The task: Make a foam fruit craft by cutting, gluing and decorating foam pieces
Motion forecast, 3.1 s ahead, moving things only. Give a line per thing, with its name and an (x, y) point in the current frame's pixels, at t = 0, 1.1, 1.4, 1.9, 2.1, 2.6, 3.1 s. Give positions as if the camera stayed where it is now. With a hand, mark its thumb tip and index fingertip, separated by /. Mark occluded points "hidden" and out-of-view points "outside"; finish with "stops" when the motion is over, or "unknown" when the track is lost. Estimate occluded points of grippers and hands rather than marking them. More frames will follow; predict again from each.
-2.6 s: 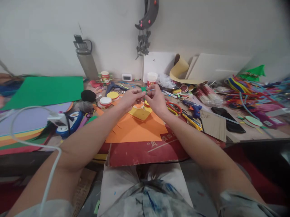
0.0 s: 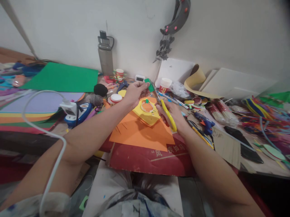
yellow-handled scissors: hidden (160, 107) (160, 106) (164, 104) (165, 103) (164, 105) (164, 106)
left hand: (153, 81)/(146, 86) (153, 85)/(150, 88) (154, 85)/(149, 88) (152, 85)/(146, 86) stops

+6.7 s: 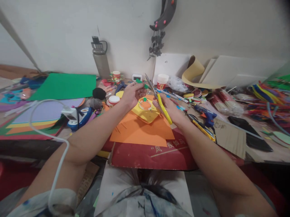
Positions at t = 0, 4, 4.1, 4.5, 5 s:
yellow-handled scissors: (158, 98) hidden (162, 97) (171, 102) (172, 106)
small green foam piece: (141, 84) (148, 84) (148, 84) (149, 94) (150, 98)
left hand: (146, 84)/(141, 85) (148, 88)/(144, 89) (148, 88)/(144, 89) (146, 96)/(147, 95) (149, 97)/(147, 95)

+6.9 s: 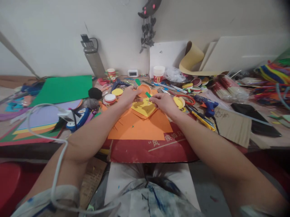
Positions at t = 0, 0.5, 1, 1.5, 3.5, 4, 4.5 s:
small green foam piece: (148, 95) (148, 97) (146, 98) (147, 99) (136, 107) stops
orange foam fruit with green stem: (144, 91) (146, 90) (145, 90) (146, 90) (143, 93) (141, 90) (138, 89)
blue hot glue gun: (209, 105) (209, 105) (209, 105) (209, 105) (218, 98) (175, 74) hidden
left hand: (143, 90)/(139, 90) (151, 94)/(144, 90) (148, 94)/(143, 90) (150, 94)/(144, 91) (142, 94)/(140, 93) (141, 91)/(139, 90) (138, 90)/(137, 90)
right hand: (150, 98)/(150, 102) (149, 99)/(152, 104) (150, 98)/(152, 102) (148, 97)/(153, 102) (210, 102)/(218, 105) (168, 91)/(171, 82) unknown

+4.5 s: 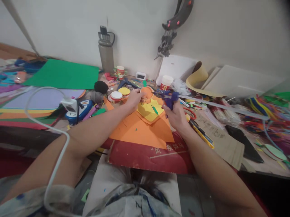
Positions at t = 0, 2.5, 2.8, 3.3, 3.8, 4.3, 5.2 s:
orange foam fruit with green stem: (146, 93) hidden hidden (145, 102) (145, 98) (147, 92) (148, 89)
left hand: (146, 94)/(145, 94) (180, 108)/(179, 105) (163, 87)/(163, 83) (141, 99)/(138, 100) (143, 94)/(142, 92) (147, 93)/(145, 92) (146, 89)/(145, 89)

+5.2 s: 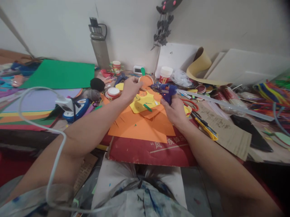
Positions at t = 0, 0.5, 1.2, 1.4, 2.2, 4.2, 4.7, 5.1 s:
orange foam fruit with green stem: (145, 83) (145, 83) (145, 83) (145, 83) (146, 84) (139, 80) (142, 80) (142, 81)
blue hot glue gun: (166, 92) (166, 92) (167, 92) (167, 92) (167, 92) (175, 90) (231, 112) (220, 114)
left hand: (143, 82)/(141, 83) (143, 84)/(141, 83) (144, 84)/(141, 83) (143, 83)/(140, 83) (144, 85)/(142, 84) (139, 81)/(135, 81) (142, 79)/(138, 80) (142, 81)/(138, 81)
right hand: (160, 99)/(162, 93) (160, 98)/(161, 94) (160, 100)/(161, 94) (160, 100)/(161, 94) (161, 100)/(162, 94) (168, 93)/(166, 94) (221, 112)/(224, 117) (216, 115)/(222, 125)

